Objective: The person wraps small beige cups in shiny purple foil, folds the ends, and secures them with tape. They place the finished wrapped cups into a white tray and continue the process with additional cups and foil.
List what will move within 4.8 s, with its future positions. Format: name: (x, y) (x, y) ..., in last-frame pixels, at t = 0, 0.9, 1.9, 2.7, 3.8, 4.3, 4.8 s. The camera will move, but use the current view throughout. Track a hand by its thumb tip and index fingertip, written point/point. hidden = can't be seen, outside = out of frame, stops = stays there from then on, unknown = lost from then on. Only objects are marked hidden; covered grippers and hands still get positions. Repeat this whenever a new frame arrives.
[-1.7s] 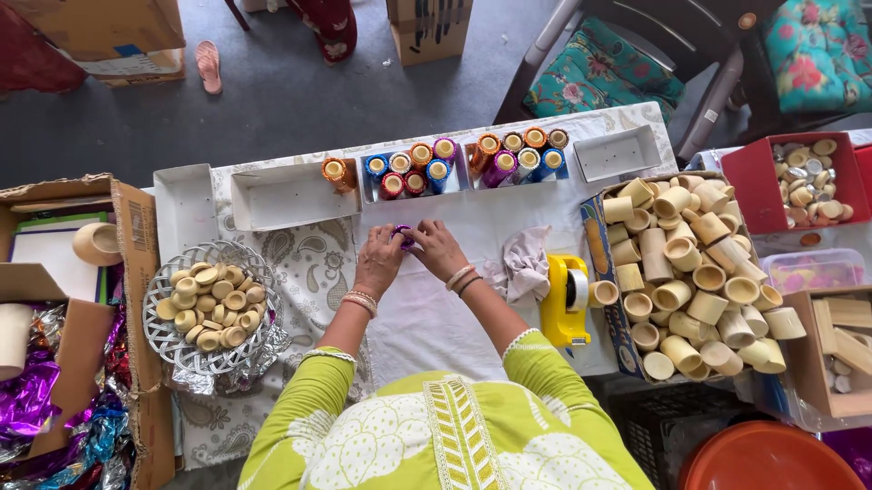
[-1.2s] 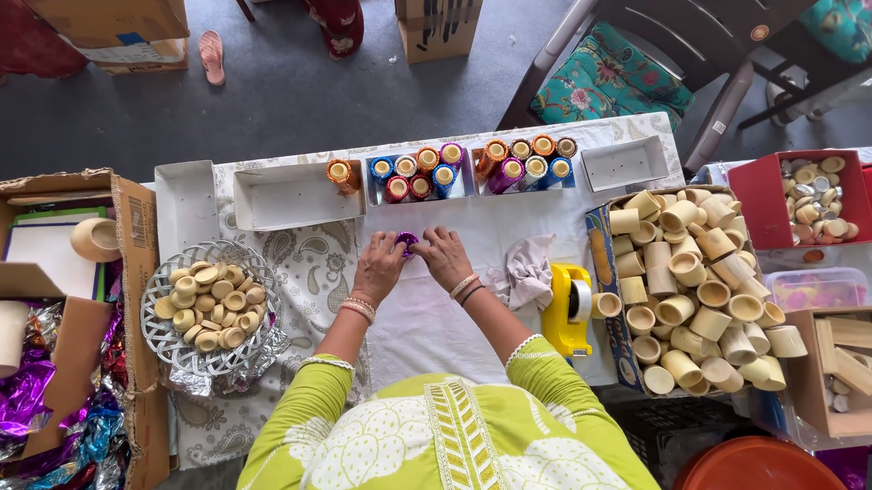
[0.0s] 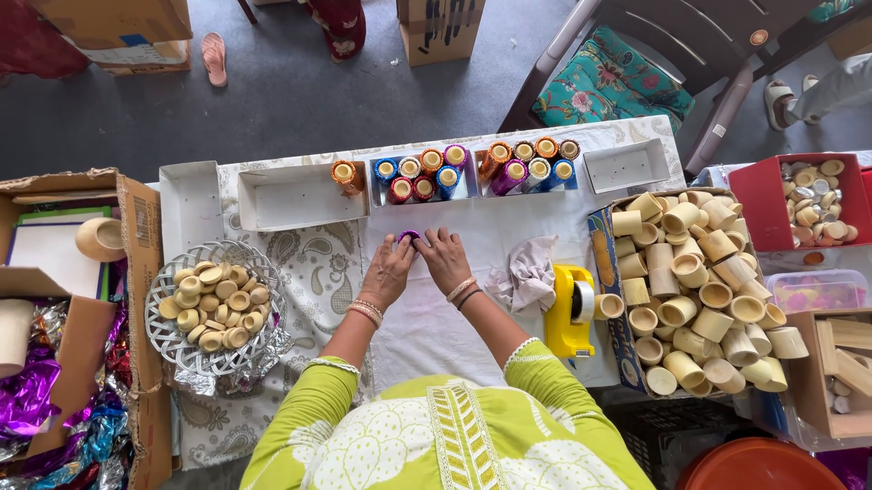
right hand: (428, 252)/(418, 240) (424, 258)/(420, 249) (417, 256)/(417, 248) (415, 258)/(415, 250) (411, 260)/(413, 248) (418, 265)/(417, 243) (419, 271)/(414, 250)

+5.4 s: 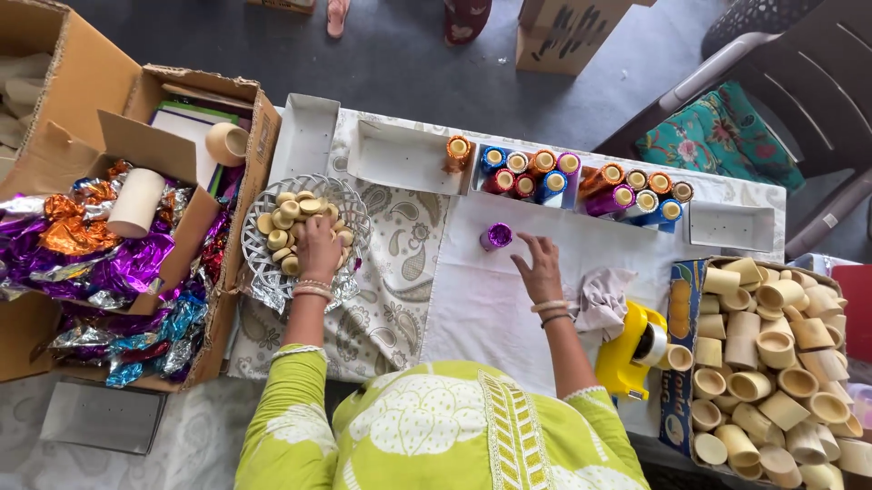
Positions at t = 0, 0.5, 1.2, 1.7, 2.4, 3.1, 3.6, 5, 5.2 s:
small round wooden lid: hidden hidden hidden (380, 232) (470, 297) (496, 224) stops
pale pink wiping cloth: (602, 302) (589, 307) (553, 304) (494, 295) (490, 305) (609, 305) stops
left hand: (340, 236)/(331, 223) (351, 242)/(348, 231) (312, 217)/(301, 206) (386, 243)/(387, 223) (475, 313)/(488, 282) (498, 239)/(504, 213) (492, 235)/(499, 218) (487, 226)/(487, 221) (490, 226)/(488, 221)
right hand: (512, 258)/(517, 234) (583, 318)/(593, 306) (546, 301)/(550, 294) (505, 294)/(502, 286) (486, 311)/(485, 299) (555, 279)/(561, 267) (503, 225)/(507, 220) stops

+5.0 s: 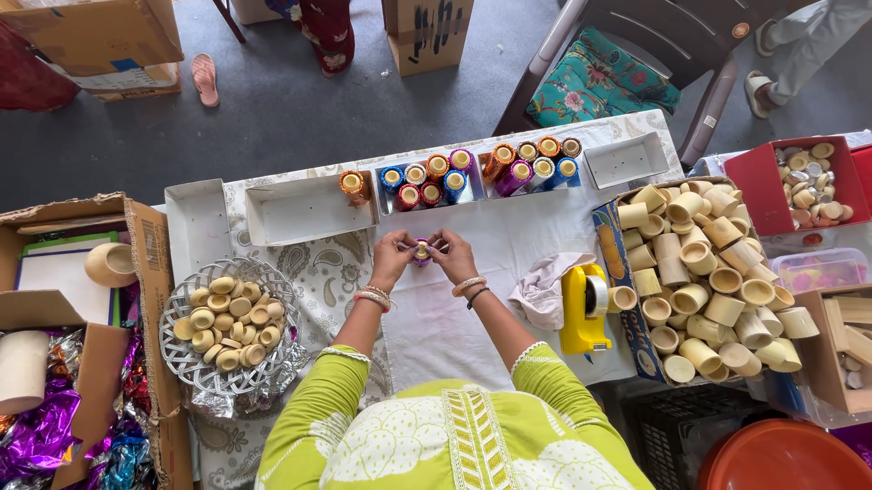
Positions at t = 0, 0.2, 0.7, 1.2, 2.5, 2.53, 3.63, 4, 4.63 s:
purple foil-wrapped cup: (421, 255) (423, 253) (424, 254) (323, 212) (328, 188) (328, 188) (340, 196) stops
small round wooden lid: (421, 250) (423, 250) (424, 250) (318, 207) (326, 181) (326, 180) (336, 190) stops
pale wooden cup: hidden hidden hidden hidden hidden hidden (684, 249) (684, 249) (714, 274)
left hand: (415, 248)/(413, 244) (418, 248)/(414, 244) (433, 266)/(422, 238) (344, 216)/(316, 204) (343, 198)/(306, 176) (343, 202)/(306, 179) (415, 351)/(412, 316) (418, 352)/(415, 317) (473, 327)/(473, 314)
right hand: (427, 247)/(430, 241) (428, 248)/(433, 241) (467, 299)/(476, 270) (471, 298)/(475, 274) (471, 297)/(476, 274) (471, 297)/(476, 274) (540, 280)/(539, 271) (667, 267)/(694, 264) (701, 277)/(726, 281)

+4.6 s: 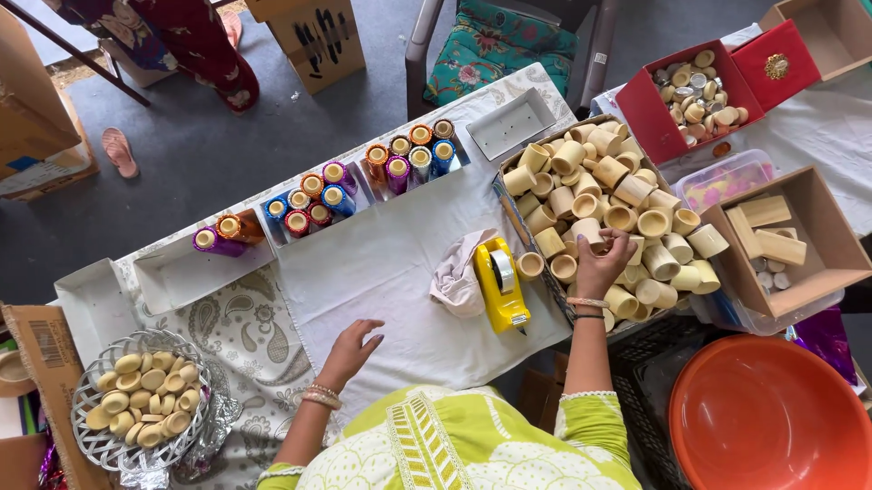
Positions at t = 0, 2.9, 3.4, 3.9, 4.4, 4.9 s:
pale pink wiping cloth: (459, 275) (467, 289) (481, 293) (421, 297) (232, 353) (294, 320)
tall beige wooden cup: hidden hidden hidden hidden (239, 363) (282, 340)
right hand: (581, 237)/(604, 236) (462, 286)/(462, 270) (466, 304)/(467, 281) (417, 280)/(417, 274) (254, 376)/(237, 355) (304, 295)/(288, 301)

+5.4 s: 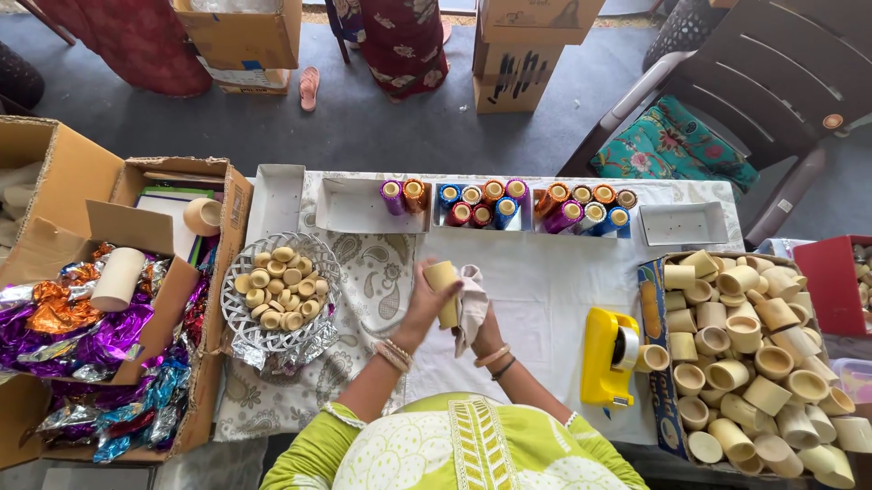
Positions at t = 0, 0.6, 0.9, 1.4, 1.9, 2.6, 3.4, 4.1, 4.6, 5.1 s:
pale pink wiping cloth: (471, 308) (463, 326) (479, 298) (488, 342) (604, 309) (599, 310) hidden hidden hidden hidden
tall beige wooden cup: (444, 291) (433, 344) (453, 315) (465, 305) (431, 273) (413, 294) stops
crumpled purple foil sheet: (109, 340) (109, 340) (109, 340) (109, 340) (109, 340) (109, 340) (109, 340) (72, 374) outside outside
left hand: (458, 283)/(437, 256) (446, 353)/(461, 333) (470, 336)/(464, 292) (482, 322)/(469, 288) (459, 278)/(443, 257) (207, 348)/(206, 344) (41, 384)/(31, 385) (84, 396)/(87, 401) (174, 402)/(173, 404) (172, 390)/(156, 399)
right hand: (475, 296)/(467, 289) (463, 342)/(456, 324) (496, 291)/(477, 281) (477, 307)/(467, 307) (590, 307)/(612, 305) (566, 316)/(584, 304) (519, 324)/(514, 311) (461, 325)/(452, 315) (363, 332)/(357, 326) (143, 383)/(111, 379)

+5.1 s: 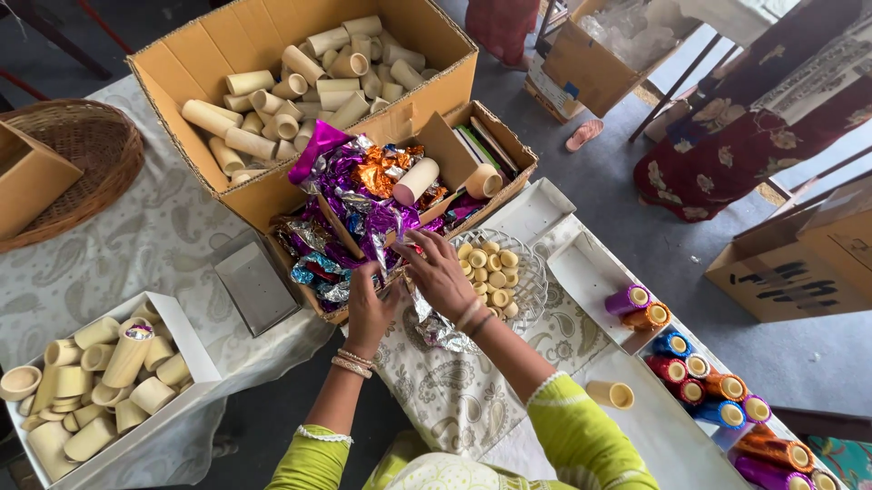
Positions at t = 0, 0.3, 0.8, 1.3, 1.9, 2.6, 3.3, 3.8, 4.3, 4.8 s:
blue and silver foil sheet: hidden hidden (353, 200) (370, 213) (365, 218) (367, 216) (333, 216) (320, 229) (325, 229) (311, 242)
crumpled purple foil sheet: (388, 231) (389, 220) (436, 195) stops
left hand: (401, 281)/(386, 275) (405, 292)/(405, 285) (356, 220)/(347, 223) (369, 233)/(369, 237) (384, 241)/(356, 214) (387, 248)/(345, 211) (341, 238)/(347, 239) (299, 254)/(299, 244) (317, 248)/(303, 234) (299, 268)/(301, 271)
right hand: (406, 266)/(396, 245) (385, 264)/(380, 234) (384, 250)/(369, 225) (367, 255)/(375, 222) (378, 245)/(377, 235) (382, 237)/(383, 228) (382, 236)/(374, 206) (361, 249)/(362, 216) (362, 254)/(356, 207) (365, 259)/(357, 210)

